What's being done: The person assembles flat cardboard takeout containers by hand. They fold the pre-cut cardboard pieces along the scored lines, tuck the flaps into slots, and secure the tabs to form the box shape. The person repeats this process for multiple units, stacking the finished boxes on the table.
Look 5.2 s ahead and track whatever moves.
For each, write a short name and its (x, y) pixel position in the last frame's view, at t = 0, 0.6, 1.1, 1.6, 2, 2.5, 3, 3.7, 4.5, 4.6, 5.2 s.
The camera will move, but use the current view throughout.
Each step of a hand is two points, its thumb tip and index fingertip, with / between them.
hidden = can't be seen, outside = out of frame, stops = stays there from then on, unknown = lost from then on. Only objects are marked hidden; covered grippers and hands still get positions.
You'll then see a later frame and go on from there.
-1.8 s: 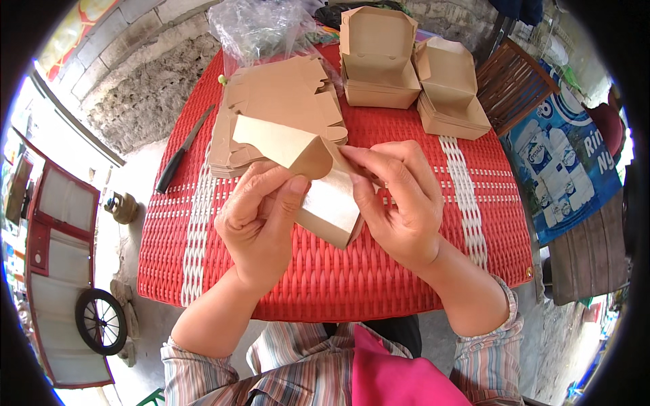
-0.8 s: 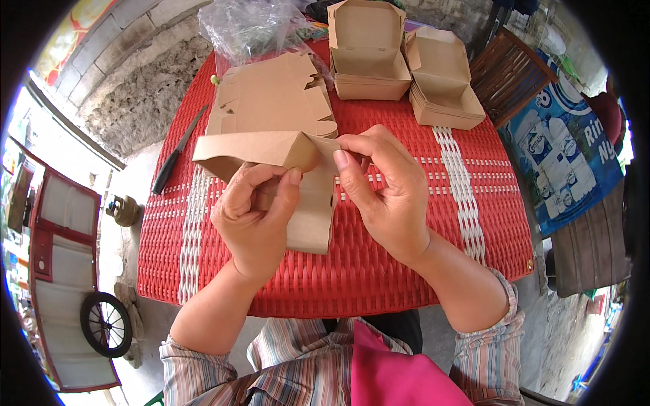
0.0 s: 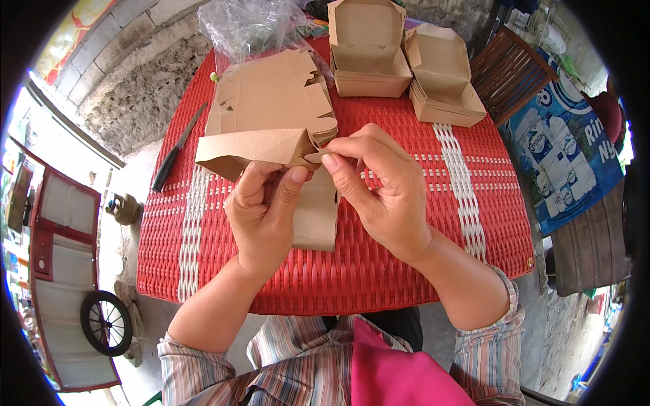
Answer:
brown cardboard takeout box: (284, 167) (266, 172) (275, 163) (332, 166) (334, 189) (331, 199) (327, 203) (332, 207) (322, 222) (320, 224) (313, 230)
left hand: (301, 170)/(299, 165) (290, 168)/(287, 151) (291, 162)/(301, 149) (281, 192)/(288, 157) (275, 151)/(270, 117) (237, 143)/(286, 124) (251, 153)/(268, 121) (244, 146)/(287, 132) (245, 155)/(265, 157) (242, 166)/(264, 164) (250, 148)/(265, 178)
right hand: (328, 165)/(329, 151) (324, 174)/(327, 163) (323, 172)/(330, 151) (380, 122)/(395, 109) (377, 128)/(379, 94) (410, 109)/(371, 75) (386, 122)/(350, 85) (367, 131)/(350, 106) (348, 147)/(349, 160) (348, 152)/(357, 171) (346, 152)/(356, 173)

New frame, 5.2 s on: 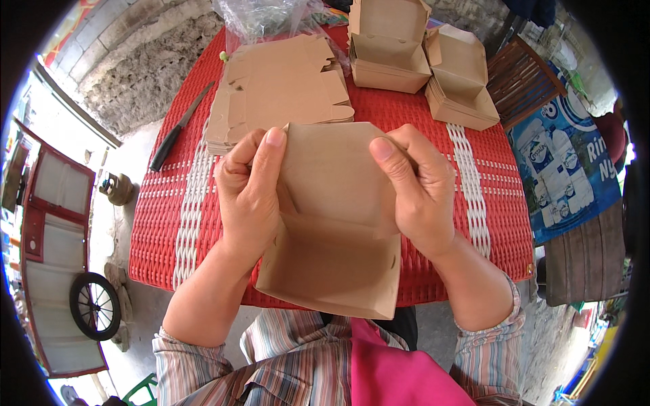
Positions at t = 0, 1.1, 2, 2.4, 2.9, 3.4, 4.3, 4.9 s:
brown cardboard takeout box: (332, 221) (366, 167) (340, 184) (337, 209) (338, 186) (347, 150) (323, 150) (310, 127)
stack of nested cardboard takeout boxes: (460, 81) (460, 81) (460, 81) (460, 81) (460, 81) (460, 81) (461, 80) (396, 57)
left hand: (271, 128)/(283, 162) (315, 240)/(321, 122) (242, 147)/(244, 65) (307, 173)/(313, 159) (286, 158)/(291, 148) (280, 129)/(248, 96) (274, 120)/(280, 102) (276, 128)/(280, 102)
right hand: (375, 142)/(381, 165) (424, 100)/(431, 81) (374, 155)/(377, 151) (361, 178)/(360, 175) (382, 152)/(381, 139) (397, 132)/(398, 125) (460, 121)/(462, 109) (394, 136)/(390, 128)

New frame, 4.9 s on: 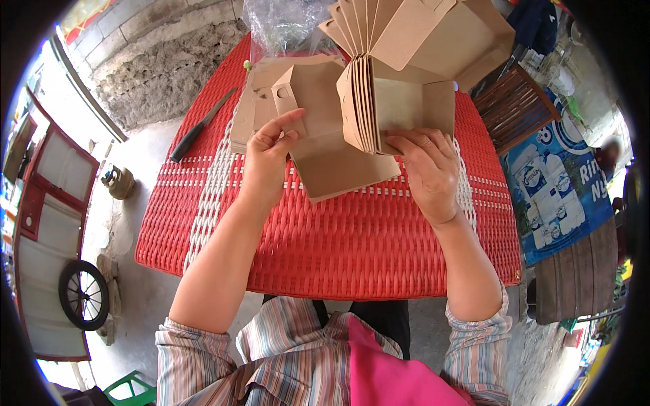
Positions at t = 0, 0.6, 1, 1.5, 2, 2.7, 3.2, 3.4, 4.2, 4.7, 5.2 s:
brown cardboard takeout box: (327, 137) (323, 198) hidden hidden hidden hidden hidden hidden hidden hidden hidden
stack of nested cardboard takeout boxes: (406, 83) (344, 111) (335, 119) (326, 137) (323, 144) (348, 139) (358, 140) (355, 138) (349, 146) (349, 148) (352, 152)
left hand: (297, 134)/(303, 112) (295, 138)/(305, 121) (269, 132)/(293, 127) (273, 132)/(301, 129) (264, 132)/(293, 130) (320, 137)/(297, 116) (323, 130)/(325, 132) (323, 133)/(325, 134) (322, 138)/(297, 118) stops
right hand: (401, 148)/(397, 141) (359, 188)/(349, 177) (346, 203)/(334, 193) (384, 179)/(377, 164) (375, 141)/(381, 114) (383, 138)/(394, 125) (408, 132)/(389, 132) (407, 127)/(384, 137) (391, 136)/(399, 110) (349, 167)/(352, 164) (343, 219)/(341, 196)

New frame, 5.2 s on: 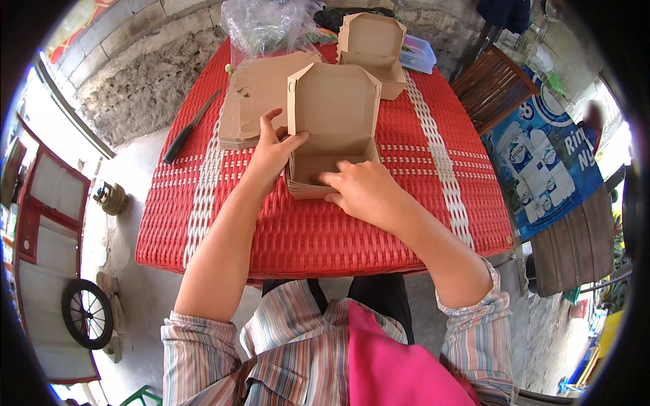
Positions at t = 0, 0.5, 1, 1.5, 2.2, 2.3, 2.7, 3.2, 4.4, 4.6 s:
stack of nested cardboard takeout boxes: (332, 135) (453, 125) (435, 88) stops
flat pre-cut cardboard box blank: (267, 94) (267, 94) (284, 89) (316, 103) (325, 200) (325, 202) (326, 201) (323, 188) (323, 195) (323, 199)
left hand: (305, 132)/(283, 111) (288, 129)/(284, 106) (282, 131)/(281, 118) (317, 148)/(320, 139) (317, 280)/(319, 262) (309, 279)/(314, 263) (309, 279)/(307, 269) (305, 255)/(305, 245) (284, 286)/(288, 252) (291, 277)/(286, 238)
right hand: (331, 201)/(327, 180) (443, 170)/(445, 156) (433, 119)/(430, 100) (347, 128)/(353, 112) (349, 275)/(338, 255) (364, 273)/(355, 254) (363, 270)/(355, 258) (348, 238)/(344, 231) (391, 255)/(385, 242) (417, 244)/(417, 223)

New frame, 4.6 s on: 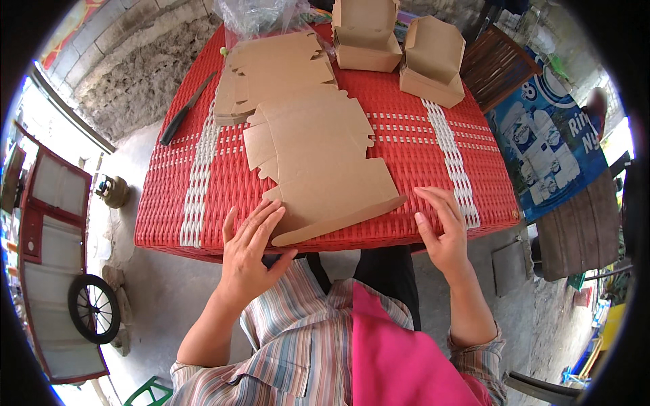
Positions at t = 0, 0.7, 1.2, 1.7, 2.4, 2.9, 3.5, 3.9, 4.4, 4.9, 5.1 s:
flat pre-cut cardboard box blank: (317, 164) (328, 201) (327, 201) (322, 178) (322, 175) (323, 178) (328, 177) (343, 232) (339, 181) stops
left hand: (289, 252)/(282, 210) (276, 283)/(293, 267) (276, 261)/(288, 238) (293, 212)/(253, 166) (298, 247)/(299, 219) (282, 256)/(285, 227) (274, 229)/(268, 202) (286, 278)/(291, 266) (297, 227)/(284, 194) (299, 210)/(298, 179) (314, 240)/(323, 218)
right hand: (419, 215)/(418, 192) (405, 256)/(373, 239) (389, 239)/(369, 223) (371, 199)/(391, 148) (319, 255)/(315, 219) (355, 237)/(352, 220) (418, 217)/(428, 183) (399, 251)/(382, 234) (385, 222)/(394, 195) (380, 207)/(390, 163) (357, 237)/(343, 217)

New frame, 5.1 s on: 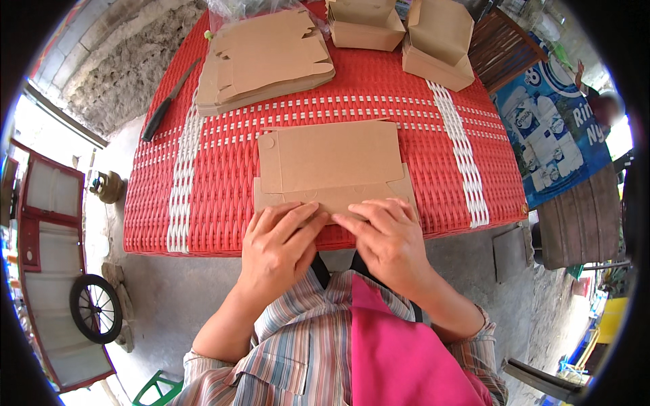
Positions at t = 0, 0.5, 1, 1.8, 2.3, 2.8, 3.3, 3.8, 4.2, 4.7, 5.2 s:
flat pre-cut cardboard box blank: (332, 171) (331, 175) (332, 172) (339, 270) (331, 131) (328, 141) (330, 141) (332, 143) (380, 129) (289, 186) (293, 194)
left hand: (310, 239)/(319, 215) (290, 253)/(303, 225) (271, 223)/(255, 196) (267, 265)/(283, 238) (289, 186)/(262, 140) (294, 201)/(309, 176) (316, 231)/(323, 204) (269, 233)/(277, 209) (260, 236)/(268, 207) (358, 282)/(361, 240) (311, 264)/(316, 232)
right hand: (357, 235)/(341, 215) (370, 236)/(366, 220) (393, 218)/(407, 190) (396, 249)/(379, 229) (385, 182)/(405, 138) (386, 191)/(382, 155) (343, 223)/(346, 200) (400, 200)/(410, 188) (446, 167)/(448, 157) (329, 258)/(313, 229) (373, 252)/(365, 229)

